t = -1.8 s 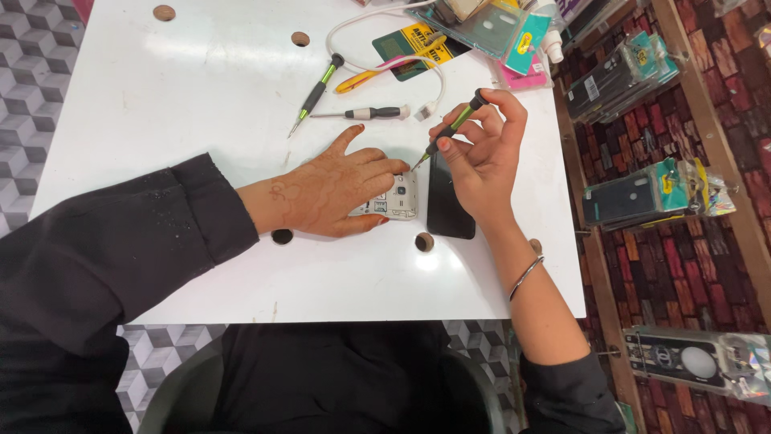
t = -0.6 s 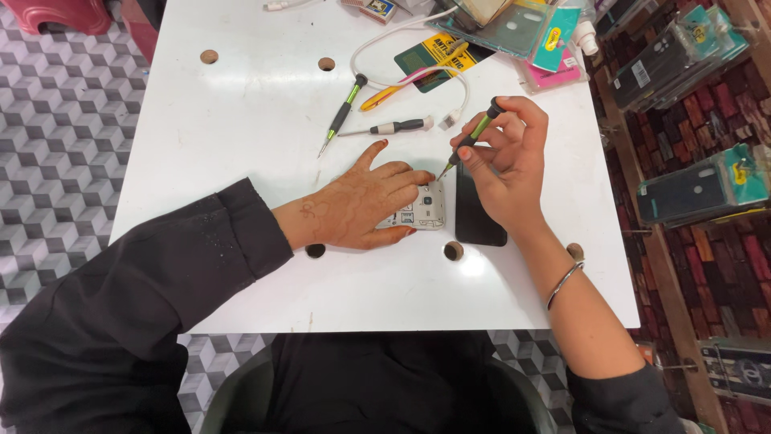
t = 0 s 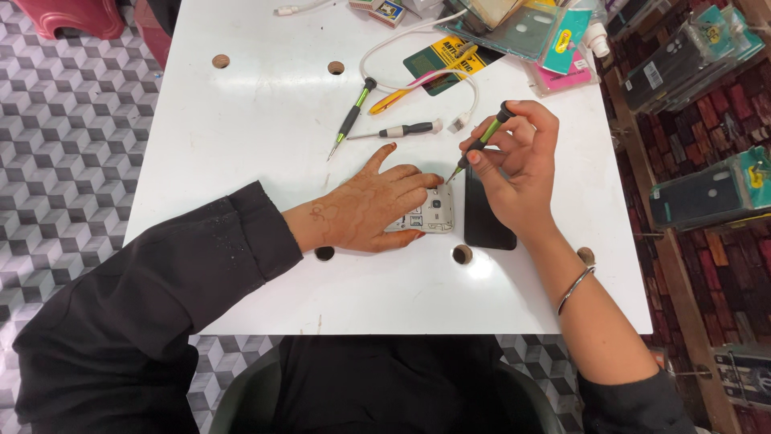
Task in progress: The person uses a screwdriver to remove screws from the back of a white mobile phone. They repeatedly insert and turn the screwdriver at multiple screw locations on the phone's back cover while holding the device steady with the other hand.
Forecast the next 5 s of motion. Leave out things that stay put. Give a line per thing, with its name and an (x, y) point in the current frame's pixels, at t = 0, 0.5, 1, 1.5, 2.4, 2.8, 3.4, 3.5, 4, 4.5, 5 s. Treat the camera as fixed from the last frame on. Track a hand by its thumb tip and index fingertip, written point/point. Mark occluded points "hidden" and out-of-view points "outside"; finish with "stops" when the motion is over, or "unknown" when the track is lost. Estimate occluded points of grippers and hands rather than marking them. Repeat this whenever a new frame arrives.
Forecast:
right hand: (469, 152)/(510, 107) (470, 153)/(511, 108) (470, 153)/(510, 107) (470, 152)/(510, 107) (473, 151)/(515, 111) (475, 150)/(511, 112) (484, 145)/(521, 121) (486, 145)/(520, 120) (478, 148)/(515, 108) stops

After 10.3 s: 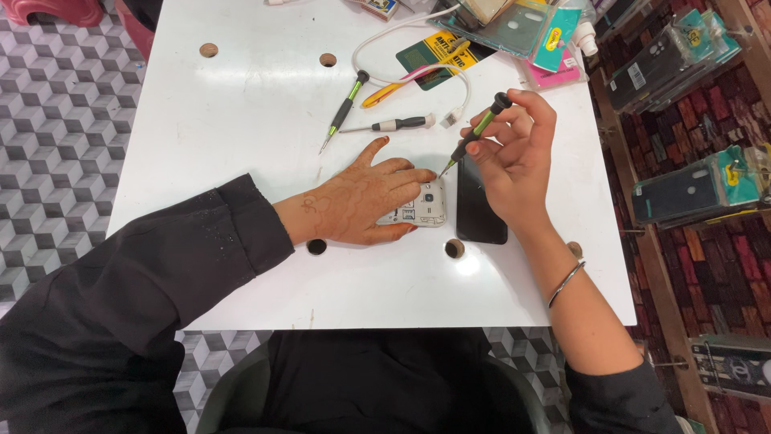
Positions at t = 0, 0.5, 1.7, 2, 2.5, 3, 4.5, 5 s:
left hand: (408, 231)/(408, 205) (408, 231)/(407, 205) (408, 231)/(407, 204) (408, 231)/(405, 205) (409, 230)/(423, 197) stops
right hand: (469, 144)/(509, 97) (470, 144)/(516, 102) (478, 139)/(521, 101) (472, 142)/(515, 102) (478, 138)/(518, 100) (480, 136)/(522, 104) (479, 144)/(512, 113) (474, 142)/(507, 107)

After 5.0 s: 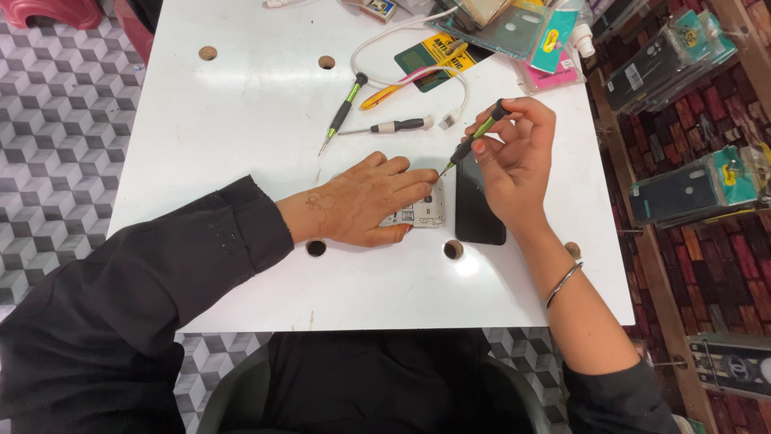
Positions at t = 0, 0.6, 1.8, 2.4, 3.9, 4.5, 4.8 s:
green and black screwdriver: (473, 139) (474, 139) (478, 135) (477, 136) (459, 161) (456, 166) (473, 156)
right hand: (473, 142)/(506, 107) (473, 145)/(509, 109) (471, 141)/(514, 98) (466, 143)/(509, 99) (460, 171)/(454, 120) (449, 185)/(443, 141) (470, 169)/(468, 138)

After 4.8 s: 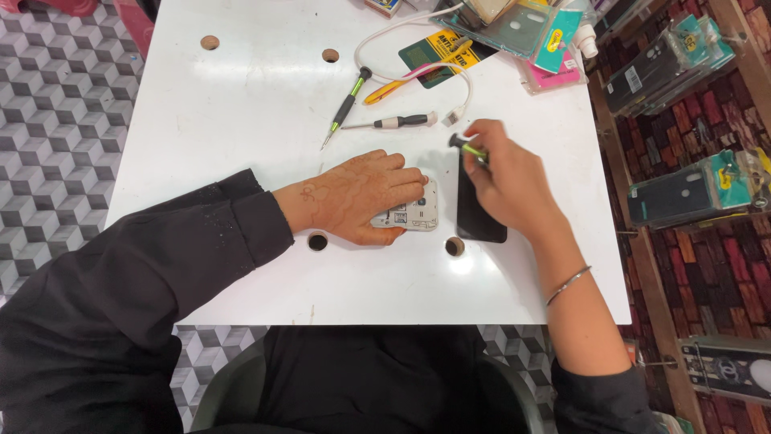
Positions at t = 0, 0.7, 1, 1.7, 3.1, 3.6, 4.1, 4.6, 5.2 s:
green and black screwdriver: (475, 152) (516, 123) (520, 124) (499, 128) (457, 157) (453, 162) (479, 143) (478, 141) (490, 137)
left hand: (397, 234)/(416, 200) (404, 233)/(410, 206) (405, 234)/(400, 201) (410, 233)/(417, 180) (411, 232)/(418, 179) (410, 231)/(418, 181) (405, 232)/(403, 194) stops
right hand: (471, 165)/(470, 134) (503, 129)/(529, 91) (504, 128)/(557, 87) (482, 147)/(535, 101) (448, 180)/(482, 122) (443, 177)/(472, 133) (480, 147)/(508, 115) (478, 142)/(516, 110) (487, 138)/(524, 117)

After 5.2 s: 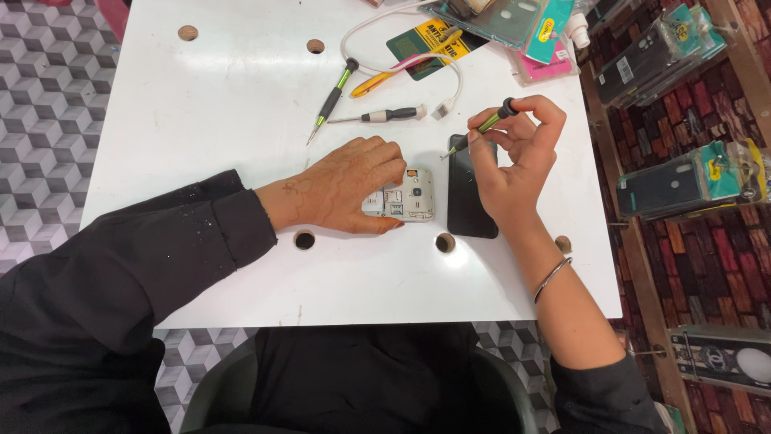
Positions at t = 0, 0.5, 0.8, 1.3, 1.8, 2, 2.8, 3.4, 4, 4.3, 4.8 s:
green and black screwdriver: (479, 130) (485, 124) (480, 129) (471, 145) (452, 160) (450, 159) (441, 162) (434, 164) stops
left hand: (395, 228)/(391, 191) (395, 228)/(391, 190) (394, 228)/(390, 190) (394, 228)/(391, 190) (394, 228)/(391, 190) (393, 229)/(390, 192) (393, 229)/(390, 192) (392, 229)/(409, 185) stops
right hand: (477, 131)/(514, 109) (482, 126)/(524, 115) (479, 128)/(518, 109) (472, 143)/(519, 117) (452, 162)/(491, 129) (451, 162)/(491, 129) (432, 174)/(469, 137) (437, 171)/(457, 143) (425, 178)/(446, 139) stops

